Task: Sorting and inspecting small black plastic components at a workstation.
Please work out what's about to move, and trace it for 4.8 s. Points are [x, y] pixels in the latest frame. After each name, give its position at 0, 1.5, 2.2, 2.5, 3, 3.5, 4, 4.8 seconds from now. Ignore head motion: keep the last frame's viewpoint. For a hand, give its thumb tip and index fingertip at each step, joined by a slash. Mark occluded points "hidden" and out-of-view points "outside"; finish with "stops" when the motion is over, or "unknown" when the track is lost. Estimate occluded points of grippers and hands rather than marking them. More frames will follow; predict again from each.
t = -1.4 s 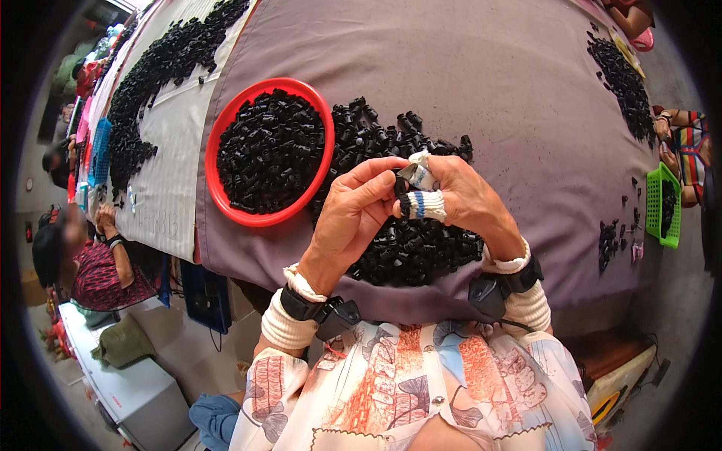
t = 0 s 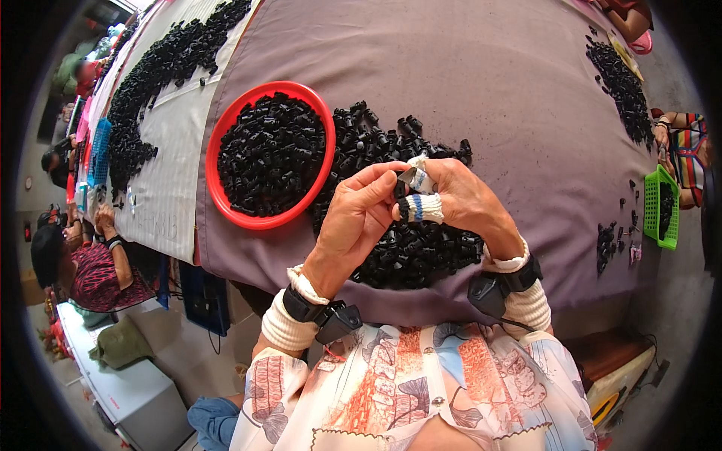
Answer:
small metal trimming blade: [408, 176] [428, 170] [416, 168] [417, 173] [408, 178] [407, 177] [428, 173] [426, 171]
small black plastic component: [400, 187] [397, 180] [401, 176] [395, 177] [395, 186] [396, 186] [416, 184] [285, 136]
left hand: [385, 172]/[405, 165] [380, 170]/[395, 162] [382, 171]/[394, 159] [376, 166]/[391, 159] [378, 169]/[397, 166] [383, 170]/[399, 168] [400, 182]/[406, 170] [274, 132]/[279, 127]
right hand: [398, 211]/[415, 193] [405, 199]/[418, 185] [403, 193]/[407, 184] [401, 197]/[407, 190] [395, 211]/[415, 200] [397, 211]/[409, 199] [406, 204]/[415, 190] [410, 194]/[413, 189]

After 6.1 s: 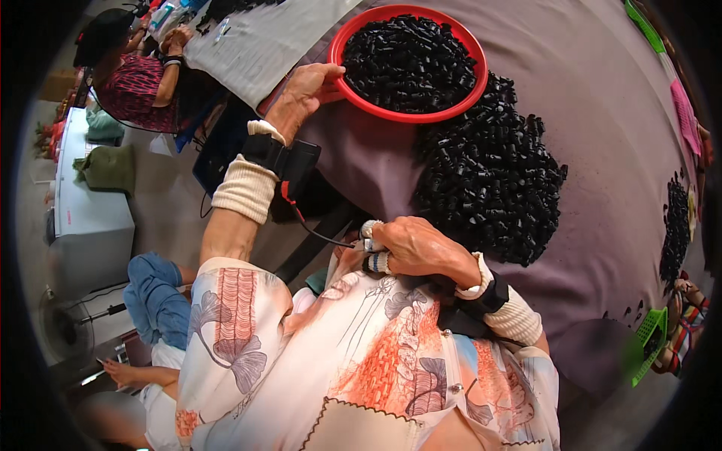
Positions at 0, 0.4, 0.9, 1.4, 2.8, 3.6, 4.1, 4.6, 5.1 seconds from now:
red round plastic tray: [408, 63] [400, 62] [323, 38] [238, 100] [259, 197] [250, 194] [213, 178] [245, 83] [370, 73]
batch of black plastic components: [408, 64] [401, 63] [324, 39] [239, 101] [282, 191] hidden hidden hidden hidden
left hand: [343, 68]/[340, 70] [345, 58]/[348, 60] [261, 69]/[271, 63] [195, 142]/[200, 134] [236, 191]/[233, 195] [231, 174]/[222, 172] [180, 178]/[180, 184] [193, 119]/[201, 108] [317, 86]/[319, 86]
right hand: [380, 258]/[380, 242] [390, 263]/[386, 251] [415, 294]/[415, 272] [384, 297]/[391, 277] [368, 299]/[361, 292] [365, 300]/[354, 290] [375, 298]/[369, 287] [391, 292]/[385, 281] [403, 285]/[406, 274]

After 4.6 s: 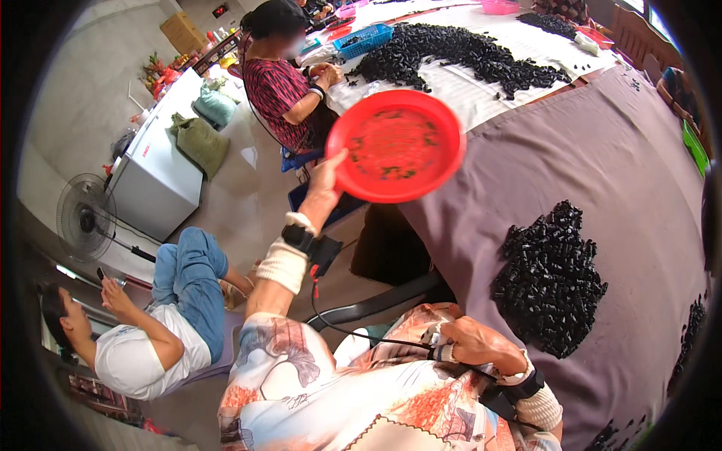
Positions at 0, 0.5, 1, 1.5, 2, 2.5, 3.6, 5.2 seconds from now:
red round plastic tray: [396, 147] [483, 182] [493, 190] [499, 189] [518, 188] stops
left hand: [342, 150]/[350, 146] [444, 175]/[442, 176] [451, 187]/[446, 185] [461, 184]/[451, 176] [576, 227]/[572, 227] [548, 144]/[546, 145] [578, 264]/[580, 255] [585, 276]/[585, 281]
right hand: [453, 349]/[449, 341] [464, 346]/[467, 340] [467, 339]/[463, 334] [468, 338]/[459, 331] [527, 336]/[526, 326] [497, 370]/[495, 359] [544, 386]/[544, 380] [587, 288]/[588, 283]

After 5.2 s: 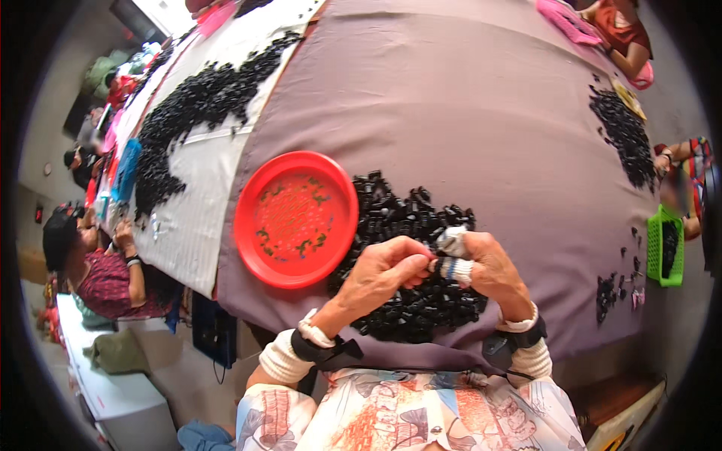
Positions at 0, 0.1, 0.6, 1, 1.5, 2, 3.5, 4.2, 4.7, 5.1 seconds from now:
small metal trimming blade: hidden hidden [447, 243] [430, 233] [423, 229] [425, 222] [415, 227] [414, 233] [419, 232] [419, 225]
small black plastic component: [433, 265] [441, 261] [430, 252] [397, 242] [402, 243] [409, 247] [405, 239] [407, 244] [406, 238] [410, 235]
left hand: [424, 258]/[430, 256] [430, 266]/[437, 255] [420, 255]/[427, 245] [384, 239]/[395, 226] [390, 240]/[400, 226] [395, 249]/[400, 237] [391, 228]/[404, 220] [395, 229]/[409, 220] [395, 228]/[410, 221] [399, 234]/[407, 219]
right hand: [438, 265]/[437, 252] [443, 263]/[443, 250] [436, 265]/[436, 258] [421, 258]/[418, 243] [412, 257]/[410, 245] [419, 246]/[419, 230] [407, 259]/[421, 240] [406, 261]/[419, 247] [408, 262]/[421, 250] [410, 255]/[421, 240]

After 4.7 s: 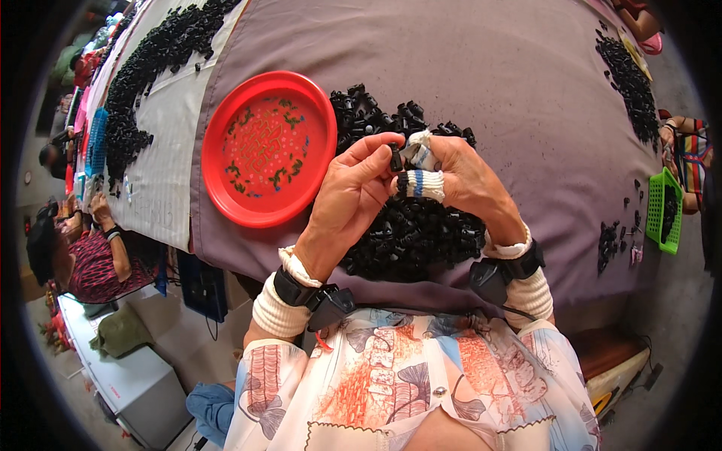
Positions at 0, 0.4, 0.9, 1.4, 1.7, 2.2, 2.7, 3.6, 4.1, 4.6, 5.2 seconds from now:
small metal trimming blade: [411, 151] [410, 143] [405, 146] [398, 153] [399, 158] [404, 160] [399, 164] [402, 171] [407, 153] [400, 157] [400, 162]
small black plastic component: [395, 158] [400, 154] [390, 161] [390, 164] [391, 168] [393, 166] [393, 171] [391, 167] [397, 164] [390, 169] [393, 174]
left hand: [381, 146]/[398, 137] [386, 153]/[395, 135] [375, 154]/[391, 138] [375, 156]/[391, 139] [378, 157]/[394, 143] [380, 155]/[395, 143] [378, 160]/[393, 147] [378, 160]/[395, 148] [385, 162]/[394, 148] [373, 157]/[392, 147] [377, 158]/[394, 149]
right hand: [398, 187]/[412, 173] [401, 178]/[413, 161] [396, 180]/[413, 160] [393, 185]/[406, 168] [396, 189]/[408, 174] [399, 192]/[413, 178] [395, 195]/[413, 181] [396, 203]/[415, 183] [393, 189]/[412, 172] [389, 192]/[407, 172] [393, 194]/[411, 178]

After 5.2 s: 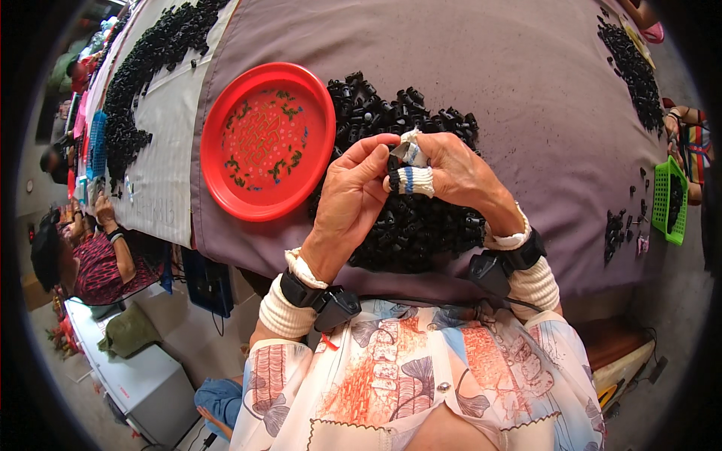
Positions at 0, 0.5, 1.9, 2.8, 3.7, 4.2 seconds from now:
left hand: [377, 146]/[394, 137] [376, 147]/[392, 139] [377, 148]/[392, 139] [392, 153]/[394, 138] [377, 150]/[391, 141] [378, 150]/[392, 141]

